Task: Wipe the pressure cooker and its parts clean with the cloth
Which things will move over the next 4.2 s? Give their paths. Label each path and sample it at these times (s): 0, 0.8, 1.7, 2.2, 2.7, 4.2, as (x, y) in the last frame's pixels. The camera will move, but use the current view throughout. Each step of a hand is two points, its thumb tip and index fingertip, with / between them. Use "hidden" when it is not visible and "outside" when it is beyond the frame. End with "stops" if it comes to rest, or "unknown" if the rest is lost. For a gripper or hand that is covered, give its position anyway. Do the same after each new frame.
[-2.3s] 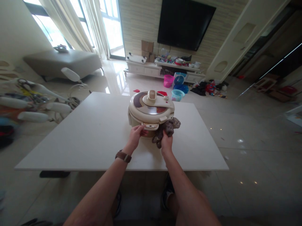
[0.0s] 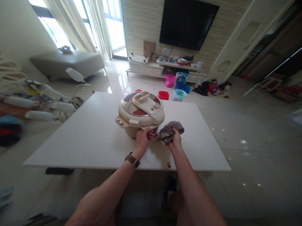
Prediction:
cream and brown pressure cooker: (141, 114) (139, 123) (153, 113) stops
brown patterned cloth: (170, 132) (173, 131) (163, 138) (154, 144) (119, 126) hidden
left hand: (150, 127)/(153, 132) (125, 139)/(121, 129) (137, 125)/(135, 127) (145, 139)/(150, 135) (115, 128)/(115, 121) unknown
right hand: (172, 128)/(170, 127) (174, 128)/(172, 127) (167, 133)/(165, 132) (158, 138)/(157, 137) (159, 139)/(157, 138) (170, 137)/(166, 138)

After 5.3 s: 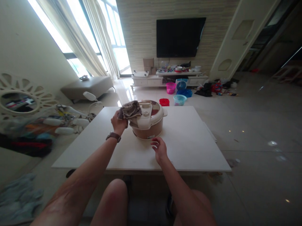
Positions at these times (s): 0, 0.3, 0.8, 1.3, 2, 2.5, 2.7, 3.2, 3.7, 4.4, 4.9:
brown patterned cloth: (130, 111) (128, 115) (125, 123) (133, 132) (139, 136) (131, 132) (129, 129) (129, 129) (128, 127) (138, 137) (131, 131)
left hand: (125, 117)/(123, 112) (127, 125)/(126, 119) (130, 131)/(129, 127) (142, 138)/(139, 132) (145, 140)/(144, 137) (140, 136)/(137, 133) (138, 134)/(134, 130) (136, 134)/(131, 128) (135, 132)/(134, 128) (143, 141)/(144, 137) (139, 136)/(138, 131)
right hand: (157, 139)/(155, 139) (157, 138)/(155, 139) (155, 139)/(154, 139) (157, 137)/(156, 138) (156, 133)/(155, 133) (158, 134)/(157, 135) (158, 134)/(156, 134) (157, 134)/(155, 134) stops

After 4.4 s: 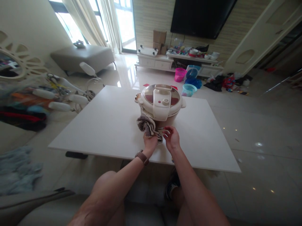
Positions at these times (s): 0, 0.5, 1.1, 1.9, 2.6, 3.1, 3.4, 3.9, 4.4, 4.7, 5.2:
brown patterned cloth: (149, 127) (141, 119) (139, 117) (138, 117) (138, 117) (150, 129) (144, 125) (156, 125) (172, 125) (205, 121) (170, 92)
left hand: (155, 133)/(156, 128) (150, 126)/(149, 120) (149, 127)/(146, 121) (147, 125)/(143, 116) (147, 125)/(142, 117) (156, 133)/(155, 128) (150, 129)/(148, 124) unknown
right hand: (169, 127)/(167, 127) (171, 127)/(170, 128) (173, 127)/(172, 127) (178, 127)/(177, 127) (175, 127)/(174, 127) (174, 127)/(173, 127) (177, 127)/(177, 128) (171, 127)/(169, 127) (180, 129)/(177, 124) (209, 123)/(211, 117) (164, 102)/(164, 96)

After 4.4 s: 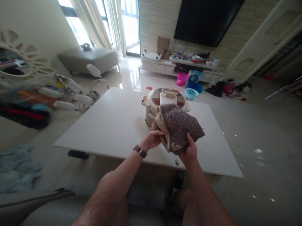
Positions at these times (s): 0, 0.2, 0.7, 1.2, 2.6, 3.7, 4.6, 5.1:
brown patterned cloth: (178, 128) (211, 125) (177, 97) (180, 121) (178, 127) (179, 125) (173, 130) (173, 130)
left hand: (164, 134)/(165, 130) (163, 129)/(165, 131) (153, 125)/(154, 126) (150, 125)/(150, 123) (152, 114)/(151, 118) stops
right hand: (187, 132)/(183, 127) (215, 127)/(217, 122) (171, 105)/(170, 100) (168, 130)/(175, 122) (176, 124)/(175, 123) (176, 125)/(175, 124) (169, 129)/(169, 128) (169, 129)/(170, 128)

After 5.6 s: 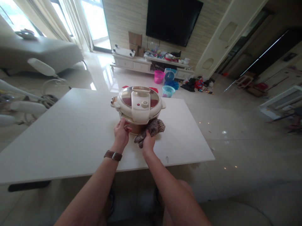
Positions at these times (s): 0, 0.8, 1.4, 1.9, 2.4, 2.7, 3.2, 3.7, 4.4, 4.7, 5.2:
cream and brown pressure cooker: (139, 109) (139, 109) (139, 109) (139, 109) (139, 110) (139, 109) (139, 110) (128, 115) (126, 116) (136, 114) (147, 111)
brown patterned cloth: (151, 131) (151, 130) (150, 131) (142, 134) (152, 127) (157, 124) (157, 129) (160, 125) (152, 129) (157, 132) (150, 141)
left hand: (126, 115)/(126, 122) (126, 115)/(125, 121) (126, 115)/(126, 122) (125, 116)/(125, 122) (126, 116)/(126, 122) (126, 119)/(132, 123) (146, 121)/(147, 127) (111, 123)/(109, 131) (125, 136)/(113, 127) (129, 130)/(120, 121) (136, 136)/(139, 147)
right hand: (147, 130)/(149, 129) (147, 130)/(149, 129) (147, 130)/(149, 129) (135, 137)/(138, 131) unknown

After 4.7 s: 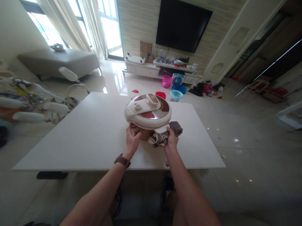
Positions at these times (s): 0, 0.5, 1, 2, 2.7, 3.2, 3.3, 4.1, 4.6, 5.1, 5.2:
cream and brown pressure cooker: (148, 116) (158, 114) stops
brown patterned cloth: (166, 134) (159, 142) (141, 143) (151, 112) (157, 116) (137, 114) (137, 115) (139, 124) (148, 135) (138, 128) (141, 131)
left hand: (141, 131)/(133, 122) (146, 137)/(149, 147) (126, 135)/(138, 135) (155, 124)/(150, 108) (156, 124)/(157, 115) (140, 120)/(137, 114) (141, 122)/(137, 115) (147, 132)/(139, 123) (157, 140)/(153, 134) (147, 134)/(140, 129) (149, 136)/(143, 131)
right hand: (167, 127)/(169, 127) (166, 135)/(165, 134) (152, 139)/(152, 136) (164, 128)/(164, 132) stops

